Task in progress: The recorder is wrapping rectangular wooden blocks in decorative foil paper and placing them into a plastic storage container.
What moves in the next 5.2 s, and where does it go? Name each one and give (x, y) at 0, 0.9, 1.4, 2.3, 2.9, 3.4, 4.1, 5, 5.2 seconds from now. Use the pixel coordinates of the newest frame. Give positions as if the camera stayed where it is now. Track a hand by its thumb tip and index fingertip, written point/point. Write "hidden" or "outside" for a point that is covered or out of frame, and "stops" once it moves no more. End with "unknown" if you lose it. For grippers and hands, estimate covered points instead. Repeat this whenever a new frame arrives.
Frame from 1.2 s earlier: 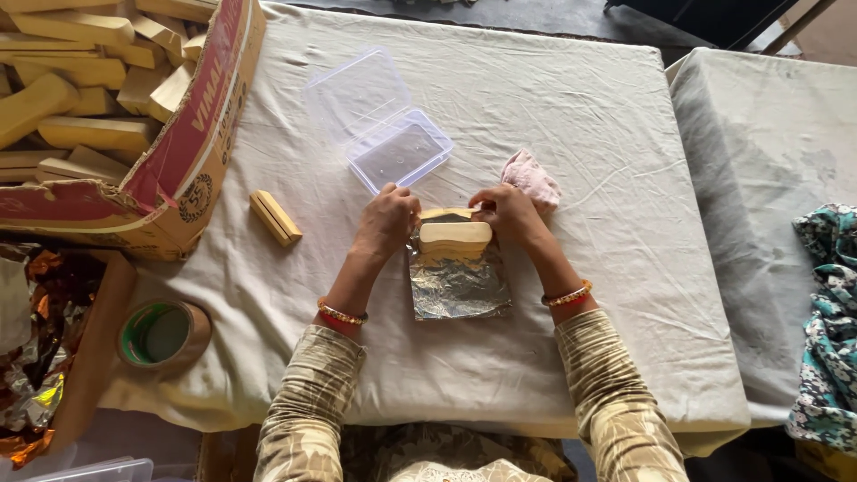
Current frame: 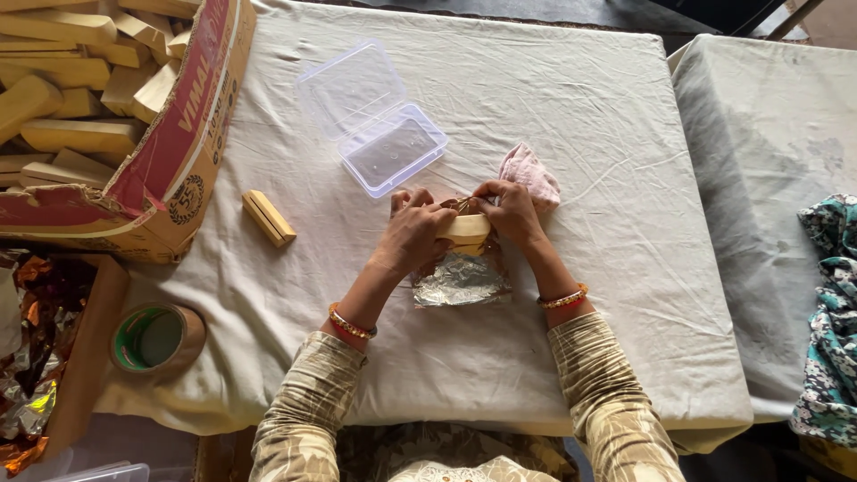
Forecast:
left hand: (451, 249)/(455, 219) (442, 229)/(434, 202) (441, 222)/(432, 209) (431, 248)/(432, 212) (434, 245)/(434, 208) (431, 243)/(434, 207) (431, 243)/(431, 208) (433, 226)/(440, 201) (435, 224)/(442, 205)
right hand: (473, 200)/(473, 195) (470, 203)/(468, 199) (471, 204)/(468, 202) (471, 242)/(456, 201) (475, 233)/(459, 200) (477, 235)/(458, 201) (480, 235)/(462, 198) (476, 223)/(472, 196) (476, 220)/(469, 202)

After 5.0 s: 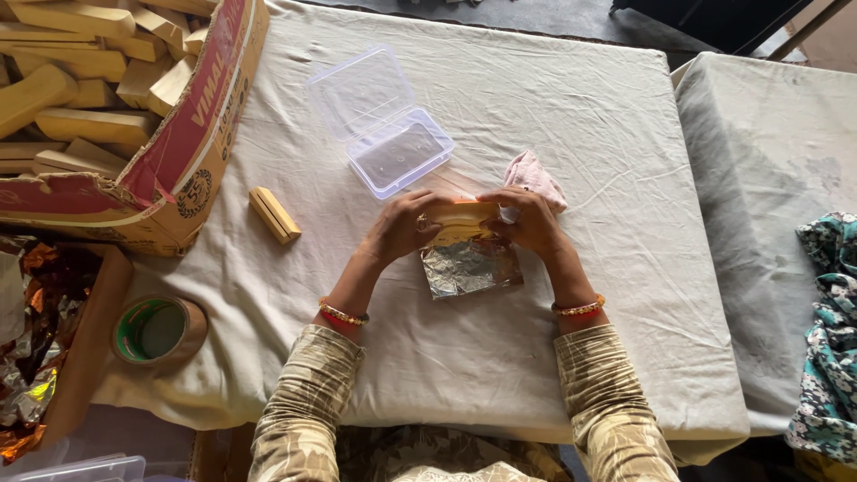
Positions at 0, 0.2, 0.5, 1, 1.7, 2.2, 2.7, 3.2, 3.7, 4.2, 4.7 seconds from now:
stack of wooden blocks: (461, 221) (461, 221) (461, 221) (461, 221) (460, 221) (461, 220) (463, 219) (467, 219) (467, 215) (468, 223) (482, 257)
silver and orange foil sheet: (470, 256) (469, 253) (469, 253) (470, 253) (469, 251) (471, 251) (471, 250) (472, 252) (470, 244) (468, 244) (467, 233)
left hand: (442, 227)/(449, 202) (444, 226)/(451, 206) (445, 233)/(449, 208) (442, 236)/(444, 210) (442, 231)/(447, 210) (448, 222)/(446, 208) (445, 223)/(453, 206) (446, 224)/(454, 207) (448, 234)/(450, 198) (429, 230)/(446, 186) (419, 229)/(447, 185)
right hand: (484, 226)/(480, 198) (484, 223)/(478, 204) (485, 225)/(477, 203) (483, 228)/(478, 202) (479, 224)/(468, 200) (478, 223)/(470, 195) (477, 224)/(469, 196) (465, 246)/(471, 215) (486, 228)/(486, 187) (507, 234)/(479, 203) (501, 264)/(492, 232)

